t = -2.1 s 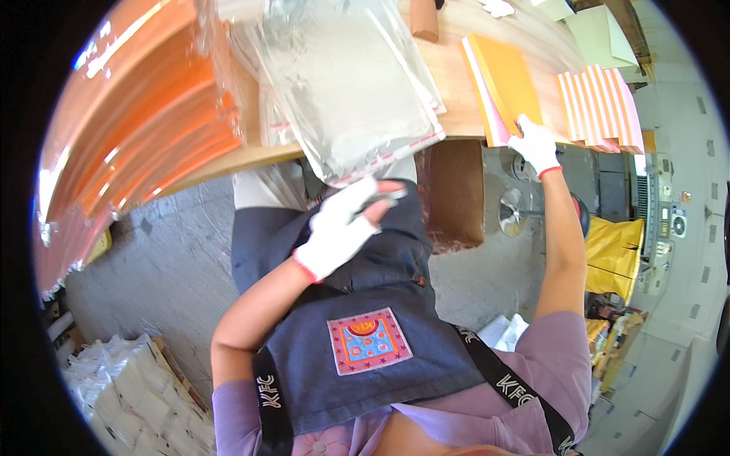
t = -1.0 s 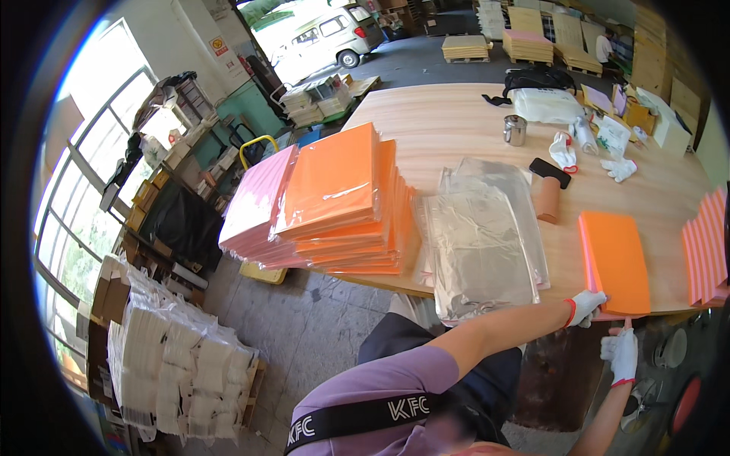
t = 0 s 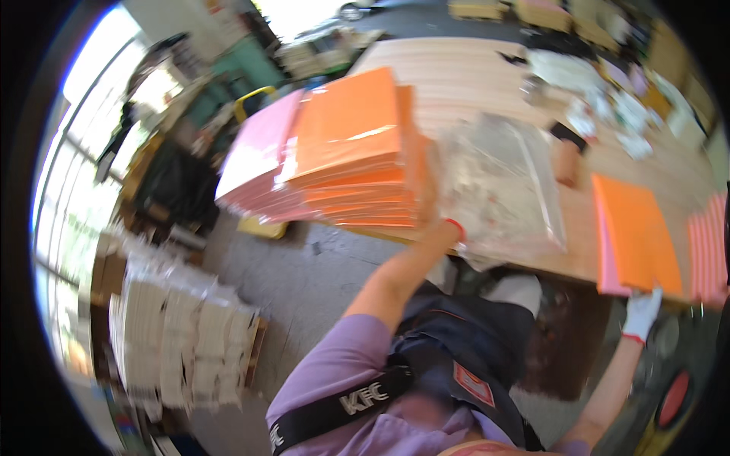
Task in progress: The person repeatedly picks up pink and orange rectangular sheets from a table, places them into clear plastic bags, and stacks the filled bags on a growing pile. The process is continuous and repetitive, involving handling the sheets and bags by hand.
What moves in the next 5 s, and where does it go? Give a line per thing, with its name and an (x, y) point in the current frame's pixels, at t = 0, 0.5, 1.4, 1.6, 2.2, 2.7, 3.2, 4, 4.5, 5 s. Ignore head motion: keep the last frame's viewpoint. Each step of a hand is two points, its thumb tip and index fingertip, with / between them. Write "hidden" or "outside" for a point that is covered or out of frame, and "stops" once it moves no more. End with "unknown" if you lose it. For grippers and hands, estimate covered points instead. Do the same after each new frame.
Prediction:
orange sheet pack: (636, 234) (556, 298) (538, 268) (534, 268) (523, 251) (528, 274) (510, 251) (519, 214) (514, 209) (513, 215)
clear plastic bag: (500, 194) (508, 180) (500, 181) (498, 183) (496, 192) (497, 198) (493, 200) (509, 218) (504, 218) (506, 224)
left hand: (503, 223)/(500, 202) (485, 229)/(487, 219) (472, 218)/(488, 208) (469, 213)/(465, 204) (474, 253)/(472, 257) (480, 287)/(490, 266) (469, 281)/(472, 282) (466, 291)/(466, 291) (453, 278)/(454, 286) (446, 282)/(450, 289)
right hand: (661, 287)/(658, 278) (609, 342)/(599, 327) (566, 314)/(559, 307) (562, 315)/(557, 310) (549, 300)/(547, 291) (540, 326)/(540, 318) (525, 299)/(524, 294) (515, 273)/(510, 266) (506, 265)/(507, 249) (460, 294)/(462, 291)

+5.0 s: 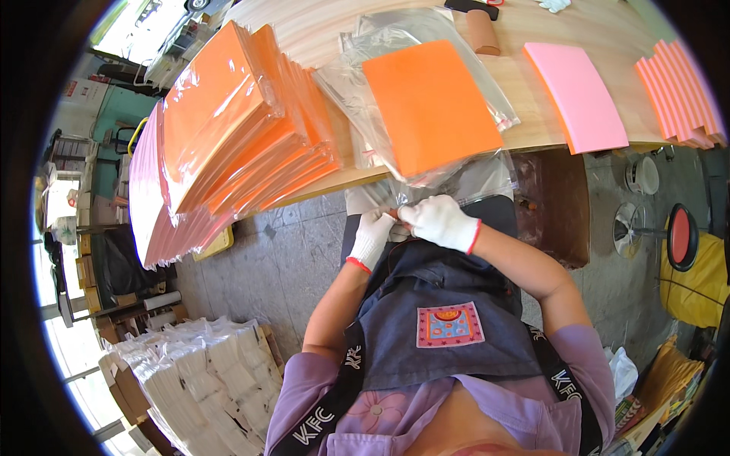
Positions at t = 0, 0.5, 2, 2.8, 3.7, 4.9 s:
orange sheet pack: (431, 108) (431, 108) (433, 146) (212, 88) (199, 87) (199, 87)
clear plastic bag: (427, 123) (428, 123) (433, 146) (211, 89) (199, 87) (199, 87)
left hand: (395, 215)/(403, 219) (384, 207)/(389, 196) (386, 193)/(387, 196) (167, 188)/(174, 193) (391, 233)/(392, 219) (419, 246)/(426, 227)
right hand: (416, 221)/(416, 217) (552, 221)/(551, 215) (503, 159)/(491, 159) (310, 54)/(315, 61) (579, 151)/(593, 137) (584, 150)/(594, 134)

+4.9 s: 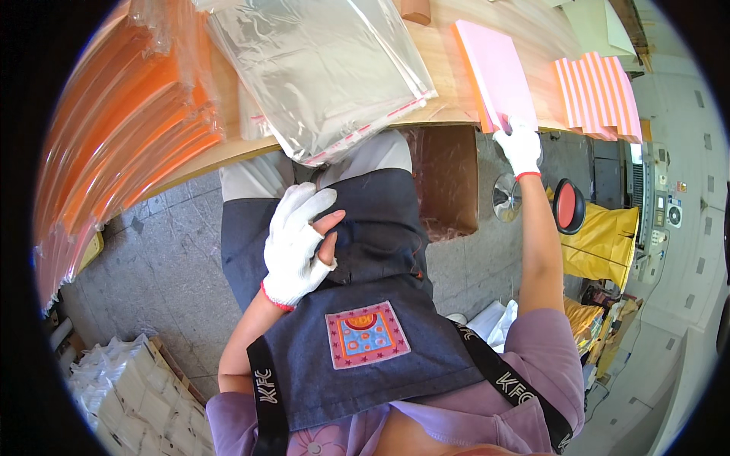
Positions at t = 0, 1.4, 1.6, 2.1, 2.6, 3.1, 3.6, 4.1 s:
pink sheet pack: (496, 74) (512, 77) (520, 82) (512, 76) (516, 72) (450, 162) (423, 124) (375, 91)
clear plastic bag: (325, 74) (325, 74) (325, 74) (325, 74) (324, 53) (320, 34) (316, 37) (320, 42)
left hand: (328, 236)/(340, 213) (479, 120)/(482, 126) (481, 114)/(485, 116) (502, 112)/(495, 119) (314, 110)/(312, 79) (286, 93)/(290, 77) (280, 92)/(291, 76) (285, 117)/(279, 95)
right hand: (495, 131)/(507, 117) (495, 128)/(503, 119) (495, 129)/(504, 117) (538, 124)/(515, 116) (530, 112)/(523, 103) (511, 179)/(480, 161) (475, 158)/(458, 152) (412, 135)/(407, 126)

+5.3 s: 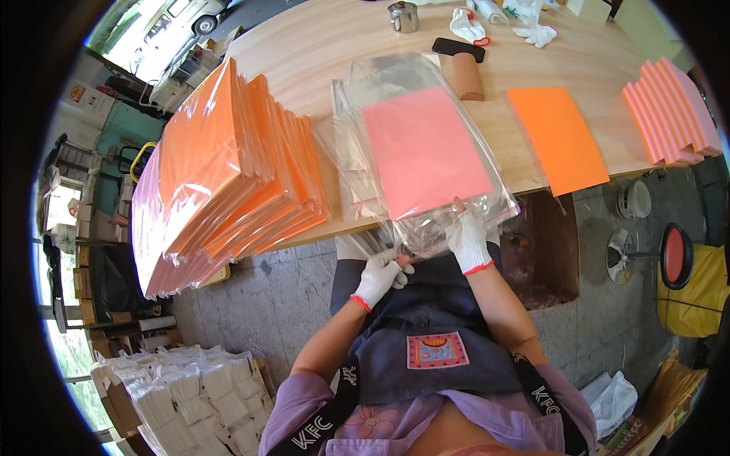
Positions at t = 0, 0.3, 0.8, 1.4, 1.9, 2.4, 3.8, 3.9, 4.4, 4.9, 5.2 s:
pink sheet pack: (425, 152) (412, 157) (412, 157) (412, 157) (413, 162) (416, 190) (286, 178) (191, 196) (139, 222) stops
clear plastic bag: (424, 162) (414, 164) (412, 165) (414, 173) (414, 172) (416, 192) (283, 180) (185, 201) (138, 223) (142, 218) (142, 218)
left hand: (406, 257)/(407, 266) (388, 252)/(392, 256) (380, 254)/(386, 259) (374, 262)/(378, 268) (386, 248)/(389, 242) (370, 268)/(369, 262) (260, 313)/(246, 287) (183, 311)/(173, 285) (131, 269)/(139, 263) (137, 293)/(123, 291) (284, 298)/(262, 276)
right hand: (458, 202)/(455, 197) (425, 258)/(415, 249) (410, 250)/(412, 242) (619, 218)/(616, 229) (481, 224)/(474, 212) (473, 257)/(477, 250) (424, 233)/(415, 188) (312, 223)/(313, 191) (145, 229)/(168, 205) (324, 131)/(326, 125) (582, 183)/(589, 185)

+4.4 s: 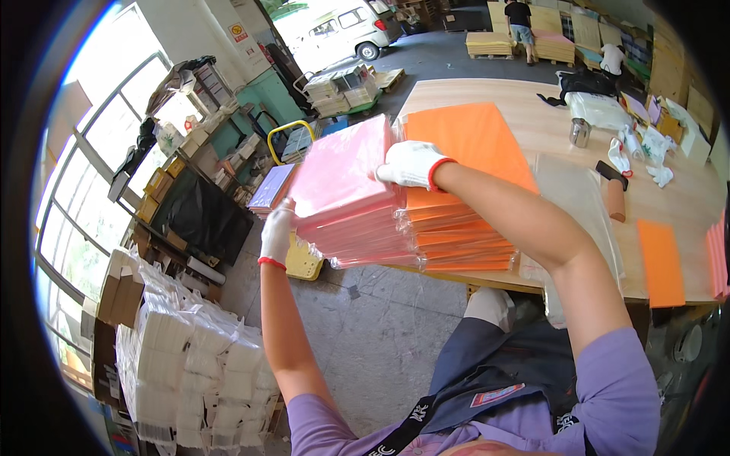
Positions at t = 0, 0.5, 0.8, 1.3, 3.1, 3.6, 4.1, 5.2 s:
pink sheet pack: (342, 169) (365, 167) stops
orange sheet pack: (660, 263) (660, 263) (661, 266) (660, 260) (591, 276) (590, 286) (575, 275) (570, 246)
clear plastic bag: (342, 169) (365, 167) stops
clear plastic bag: (576, 211) (576, 211) (576, 211) (577, 239) (570, 224) (577, 237) (579, 243) (574, 249)
left hand: (289, 200)/(292, 204) (286, 225)/(265, 211) (476, 310)/(473, 283) (562, 260)/(566, 241) (547, 282)/(551, 271) (544, 318)/(552, 313) (544, 331)/(541, 334) (519, 310)/(518, 316)
right hand: (371, 177)/(400, 175) (575, 201)/(570, 198) (668, 307)/(671, 310) (680, 291)/(675, 286) (612, 310)/(608, 308) (603, 325)/(599, 321) (582, 315)/(577, 314) (542, 313)/(544, 311)

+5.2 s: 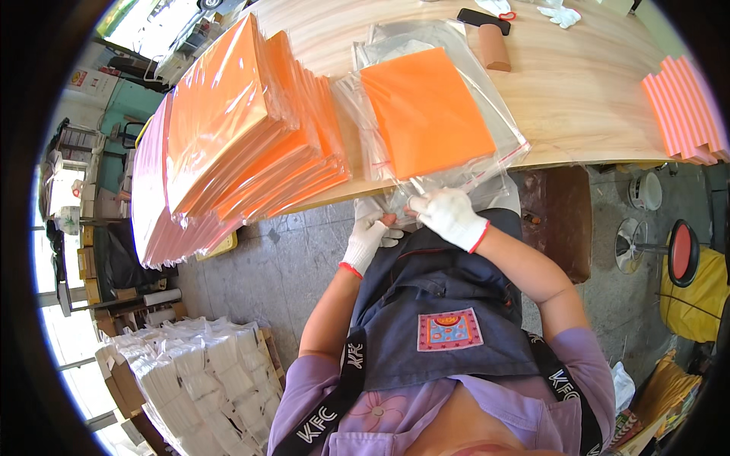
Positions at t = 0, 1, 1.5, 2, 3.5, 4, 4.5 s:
orange sheet pack: (427, 113) (427, 113) (427, 113) (427, 120) (435, 147) (244, 87) (198, 106)
clear plastic bag: (424, 125) (427, 131) (438, 131) (432, 129) (435, 147) (237, 91) (198, 106)
left hand: (389, 214)/(396, 218) (374, 209)/(379, 203) (397, 219)/(394, 214) (390, 221)/(395, 208) (379, 194)/(381, 190) (184, 210)/(194, 194) (182, 227)/(147, 215)
right hand: (416, 211)/(419, 207) (562, 191)/(570, 186) (561, 225)/(562, 221) (495, 190)/(484, 179) (499, 163)/(485, 161) (377, 77)/(362, 64) (399, 17)/(395, 31)

